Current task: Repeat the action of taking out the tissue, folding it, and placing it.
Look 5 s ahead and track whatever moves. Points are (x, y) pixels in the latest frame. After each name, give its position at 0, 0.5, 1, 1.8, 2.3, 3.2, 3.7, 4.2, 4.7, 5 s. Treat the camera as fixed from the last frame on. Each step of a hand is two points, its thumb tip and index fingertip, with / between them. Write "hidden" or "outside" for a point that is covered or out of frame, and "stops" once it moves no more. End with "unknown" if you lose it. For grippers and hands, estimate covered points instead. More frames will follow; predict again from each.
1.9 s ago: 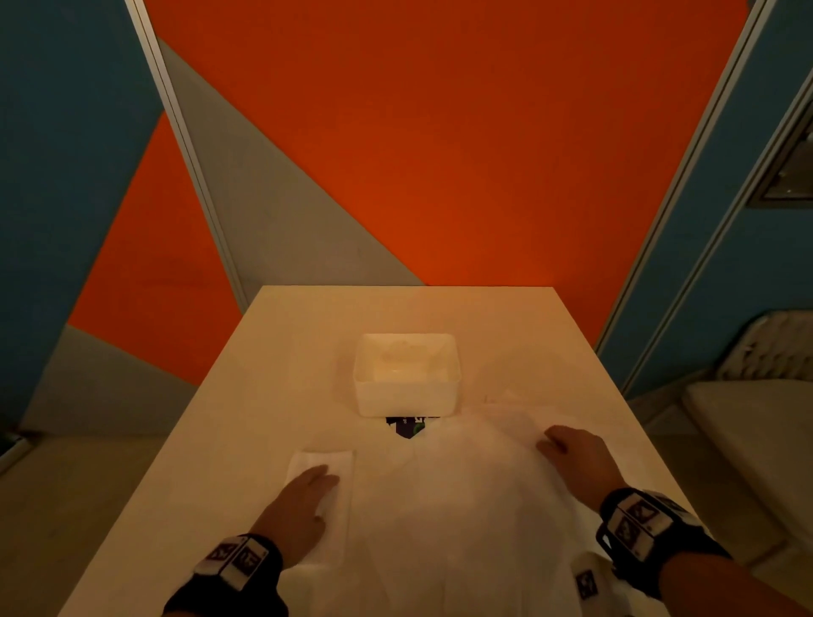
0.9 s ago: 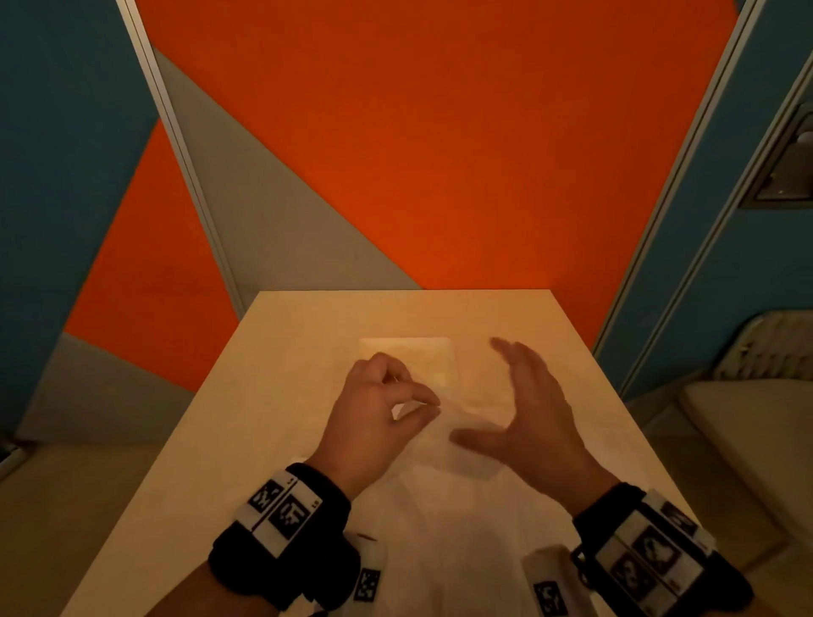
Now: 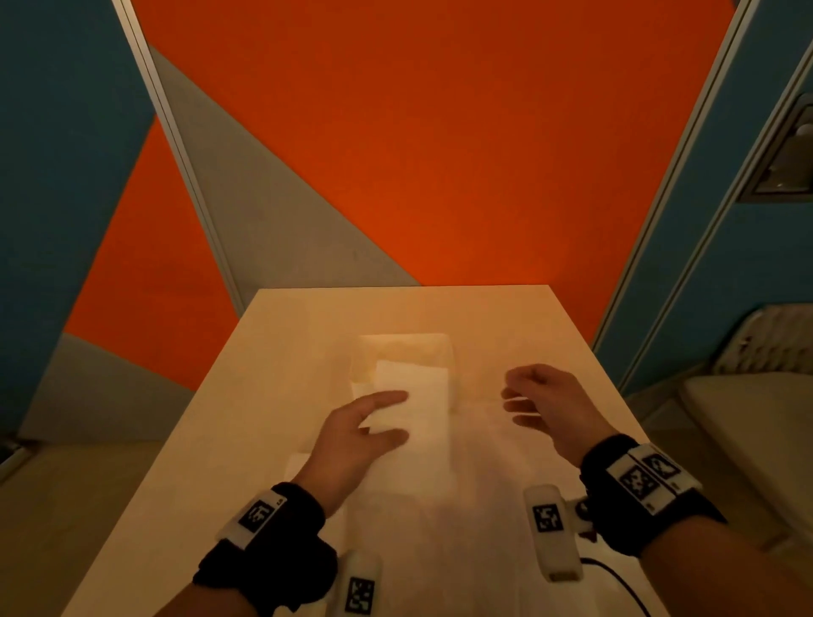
white tissue: (409, 429) (311, 509) (306, 518) (298, 495) (298, 495) (298, 495) hidden hidden hidden hidden
white tissue: hidden hidden hidden (487, 472) (468, 430) (437, 406) (353, 454) (317, 507) stops
left hand: (409, 435)/(411, 395) (311, 517)/(311, 482) (311, 522)/(315, 477) (341, 510)/(338, 462) (380, 435)/(389, 445) (419, 377)/(441, 385) (353, 457)/(361, 433) (315, 525)/(322, 496) (314, 512)/(322, 480) (313, 512)/(320, 477)
right hand: (507, 377)/(504, 381) (519, 463)/(542, 452) (516, 463)/(531, 460) (514, 454)/(532, 459) (471, 409)/(456, 401) (450, 409)/(430, 390) (524, 421)/(526, 411) (537, 510)/(532, 424) (539, 500)/(534, 425) (541, 445)/(541, 421)

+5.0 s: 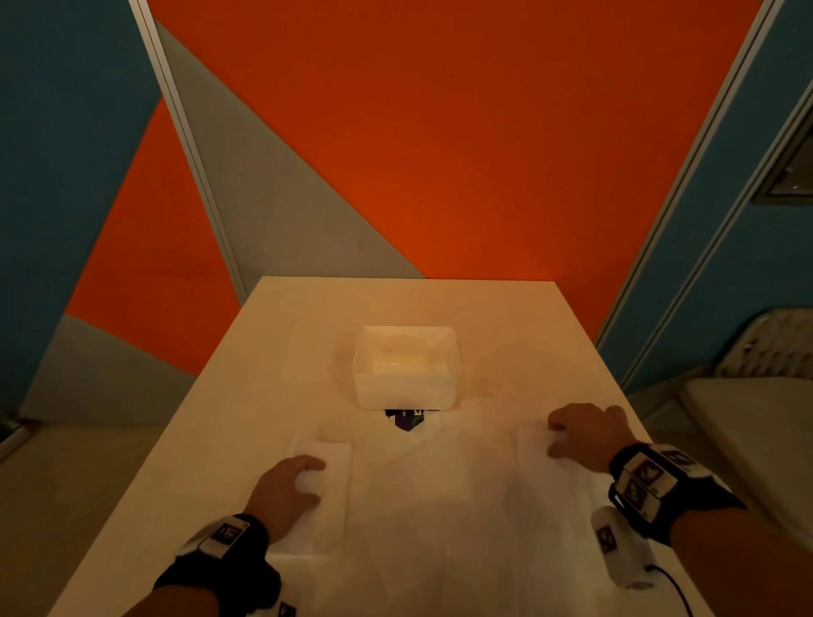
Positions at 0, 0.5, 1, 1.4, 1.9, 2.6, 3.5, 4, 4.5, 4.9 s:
white tissue: (320, 496) (325, 522) hidden hidden hidden hidden hidden hidden hidden hidden
white tissue: (553, 483) (503, 436) (445, 445) (457, 430) (459, 435) (364, 441) (316, 501) (299, 456) stops
white tissue: hidden hidden hidden hidden hidden hidden hidden (497, 455) (471, 434) (457, 436)
left hand: (313, 501)/(321, 467) (367, 455)/(362, 447) (418, 396)/(432, 386) (408, 397)/(422, 374) (403, 409)/(416, 389) (355, 431)/(362, 406) (305, 499)/(311, 474) (308, 494)/(305, 468) (409, 411)/(404, 373) (426, 399)/(432, 397)
right hand: (544, 442)/(544, 419) (496, 379)/(506, 395) (492, 369)/(477, 367) (504, 403)/(490, 372) (505, 395)/(510, 392) (480, 463)/(490, 408) (492, 498)/(499, 438) (518, 427)/(512, 443) (510, 378)/(489, 389) (488, 388)/(503, 377)

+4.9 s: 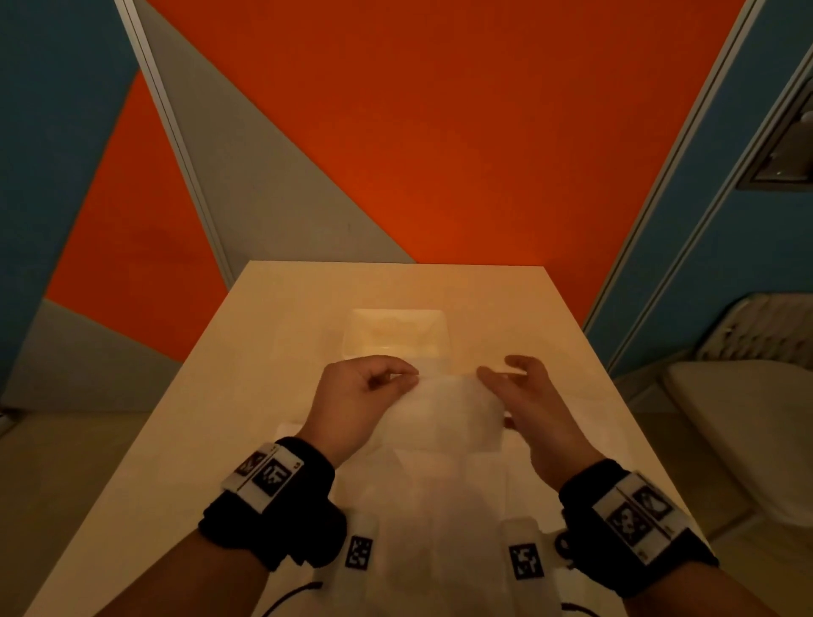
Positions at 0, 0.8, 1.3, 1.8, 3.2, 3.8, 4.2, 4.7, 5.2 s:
white tissue: (445, 412) (463, 401) (350, 445) (305, 477) (312, 499) (312, 499) hidden hidden hidden
white tissue: hidden hidden hidden hidden (484, 461) (430, 406) (438, 393) (443, 409) (416, 427)
left hand: (414, 378)/(420, 375) (430, 400)/(455, 367) (342, 438)/(349, 409) (294, 485)/(298, 450) (351, 430)/(352, 435) (391, 383)/(401, 361) (364, 364)/(398, 365) (393, 387)/(406, 375) (403, 410)/(416, 387)
right hand: (477, 366)/(492, 357) (482, 355)/(481, 354) (478, 462)/(483, 437) (492, 495)/(493, 435) (463, 424)/(482, 442) (474, 381)/(464, 357) (489, 383)/(468, 369) (476, 395)/(477, 353) (468, 382)/(466, 351)

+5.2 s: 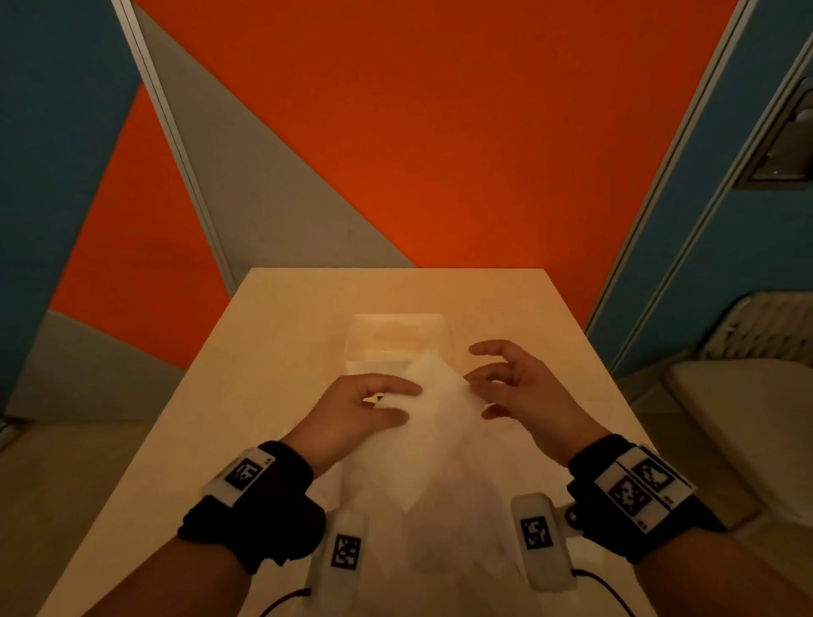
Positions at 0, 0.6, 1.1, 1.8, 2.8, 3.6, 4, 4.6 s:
white tissue: (419, 430) (313, 481) (312, 480) (315, 477) (315, 477) hidden hidden hidden
white tissue: hidden hidden hidden (516, 478) (456, 408) (451, 407) (470, 433) (349, 435)
left hand: (406, 414)/(419, 390) (302, 475)/(305, 454) (299, 486)/(302, 457) (306, 484)/(331, 439) (413, 382)/(425, 372) (390, 367)/(411, 369) (429, 455)/(458, 427) (350, 447)/(352, 409)
right hand: (470, 385)/(467, 354) (515, 519)/(498, 427) (515, 480)/(495, 414) (507, 432)/(508, 432) (493, 352)/(479, 343) (515, 378)/(495, 388) (485, 386)/(496, 348) (500, 439)/(512, 390)

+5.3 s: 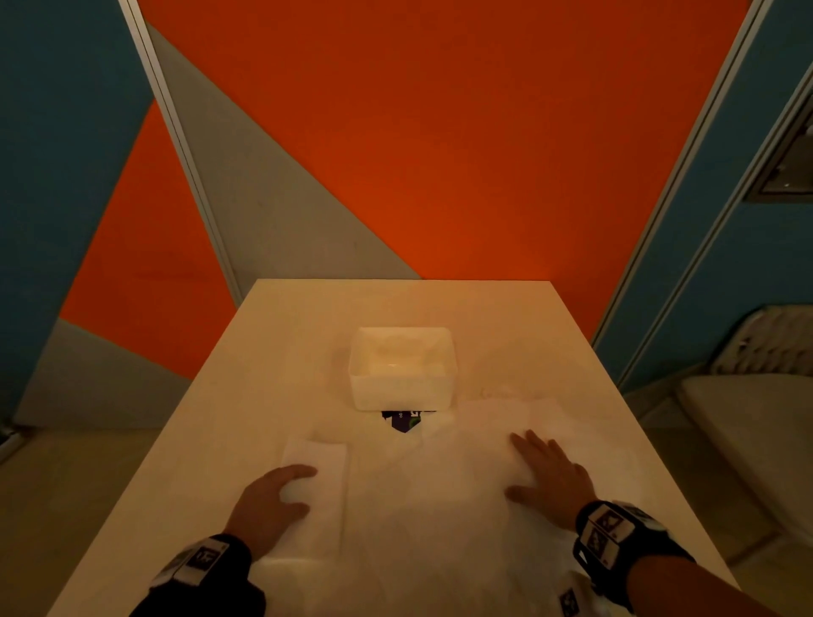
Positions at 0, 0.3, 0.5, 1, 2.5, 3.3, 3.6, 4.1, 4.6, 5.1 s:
white tissue: hidden hidden hidden (489, 450) (460, 428) (318, 501) stops
white tissue: hidden hidden hidden hidden hidden hidden hidden (534, 475) (517, 461) (441, 432)
left hand: (305, 509)/(317, 474) (310, 505)/(321, 462) (308, 520)/(337, 467) (316, 501)/(338, 451) (439, 433)/(462, 401) (314, 517)/(320, 479) (310, 513)/(315, 468) (315, 505)/(325, 456) (313, 509)/(345, 470) (387, 380)/(417, 417)
right hand: (502, 485)/(514, 428) (509, 471)/(514, 429) (513, 466)/(514, 429) (512, 426)/(497, 426) (474, 383)/(467, 379) (529, 506)/(535, 423) (529, 495)/(528, 415) (531, 451)/(538, 417) (514, 416)/(531, 429) (479, 368)/(462, 368)

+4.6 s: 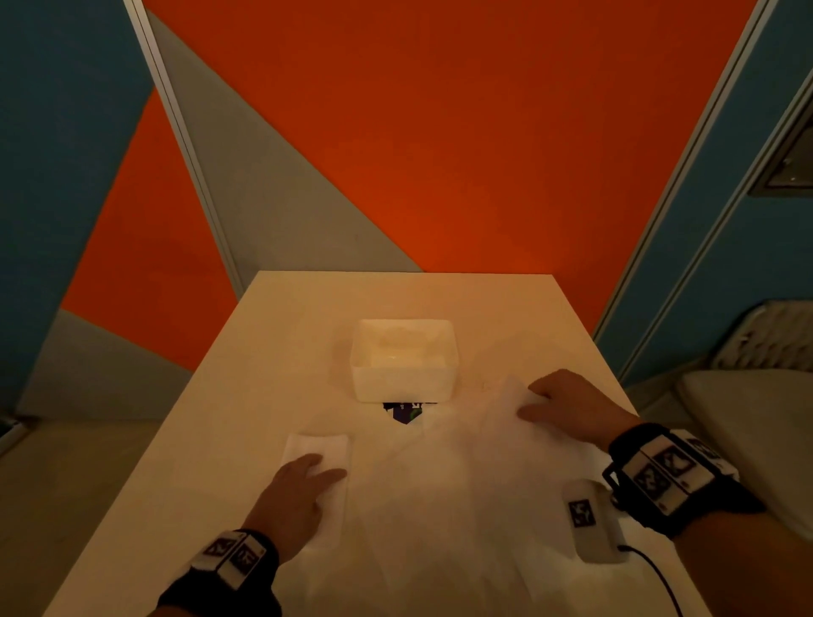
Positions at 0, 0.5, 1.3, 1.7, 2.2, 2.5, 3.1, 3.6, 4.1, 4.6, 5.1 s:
white tissue: (518, 452) (444, 422) (450, 410) (465, 431) (373, 432) (314, 490) stops
white tissue: hidden hidden hidden hidden hidden hidden hidden hidden (484, 431) (488, 415) (453, 427)
left hand: (315, 498)/(346, 460) (390, 370)/(420, 408) (397, 373)/(414, 376) (418, 431)/(438, 413) (372, 421)/(379, 390) (306, 484)/(313, 457) (302, 497)/(308, 468) (305, 488)/(310, 459) (310, 489)/(312, 456) (308, 491)/(305, 454) (412, 396)/(418, 365)
right hand: (516, 407)/(533, 420) (482, 359)/(464, 359) (523, 390)/(504, 409) (491, 400)/(495, 356) (498, 397)/(506, 371) (493, 484)/(512, 410) (511, 491)/(493, 443) (513, 502)/(500, 482) (503, 418)/(504, 425) (515, 362)/(504, 356) (500, 365)/(481, 359)

